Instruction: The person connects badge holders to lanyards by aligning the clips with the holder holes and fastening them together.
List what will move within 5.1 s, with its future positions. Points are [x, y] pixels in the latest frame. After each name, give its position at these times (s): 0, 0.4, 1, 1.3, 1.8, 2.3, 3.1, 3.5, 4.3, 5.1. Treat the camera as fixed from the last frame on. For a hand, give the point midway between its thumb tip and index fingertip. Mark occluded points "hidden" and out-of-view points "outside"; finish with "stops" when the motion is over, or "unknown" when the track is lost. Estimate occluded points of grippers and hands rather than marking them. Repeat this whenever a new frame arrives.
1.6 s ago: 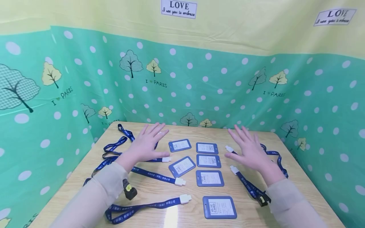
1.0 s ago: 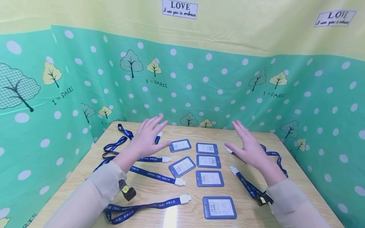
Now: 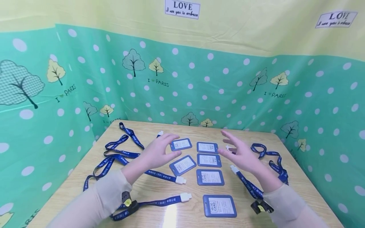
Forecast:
blue lanyard with white clip: [147, 204] [147, 204] [147, 204] [147, 204] [147, 204] [186, 200] [186, 199] [185, 196] [182, 194] [182, 195]
left hand: [178, 145] [180, 158] [182, 174] [183, 182] [184, 198] [183, 202] [183, 203] [182, 200] [178, 200] [178, 200]
right hand: [219, 140] [216, 149] [209, 165] [207, 171] [205, 180] [204, 187] [202, 190] [201, 188] [196, 186] [210, 184]

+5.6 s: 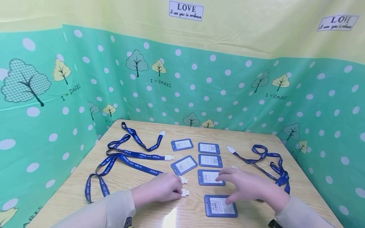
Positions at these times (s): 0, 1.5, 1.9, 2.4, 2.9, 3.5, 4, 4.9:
blue ID badge holder: [221, 206] [220, 205] [218, 204] [216, 201] [213, 200] [211, 198] stops
right hand: [218, 194] [223, 211] [221, 208] [218, 206] [216, 206] [213, 203] stops

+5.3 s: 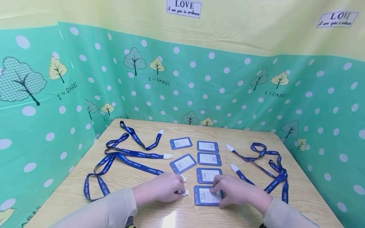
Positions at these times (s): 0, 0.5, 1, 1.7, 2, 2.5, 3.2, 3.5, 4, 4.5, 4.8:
blue lanyard with white clip: [186, 193] [186, 193] [187, 193] [188, 194] [190, 194] [143, 187] stops
left hand: [181, 197] [181, 198] [182, 200] [184, 201] [185, 200] [187, 201] stops

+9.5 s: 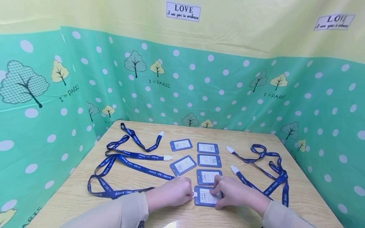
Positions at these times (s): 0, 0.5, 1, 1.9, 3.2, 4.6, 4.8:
blue lanyard with white clip: [145, 190] [193, 195] [150, 187] stops
left hand: [191, 200] [192, 199] [191, 186] [188, 160] [173, 140] [169, 153] [170, 156]
right hand: [209, 202] [209, 202] [211, 192] [214, 164] [202, 144] [188, 152] [186, 154]

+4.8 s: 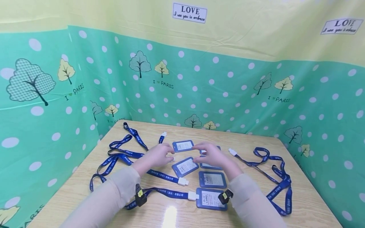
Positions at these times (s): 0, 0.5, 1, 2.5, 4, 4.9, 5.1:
left hand: [172, 157] [172, 159] [170, 161] [164, 166] stops
right hand: [189, 155] [187, 158] [187, 159] [178, 162] [189, 153] [184, 168] [184, 169]

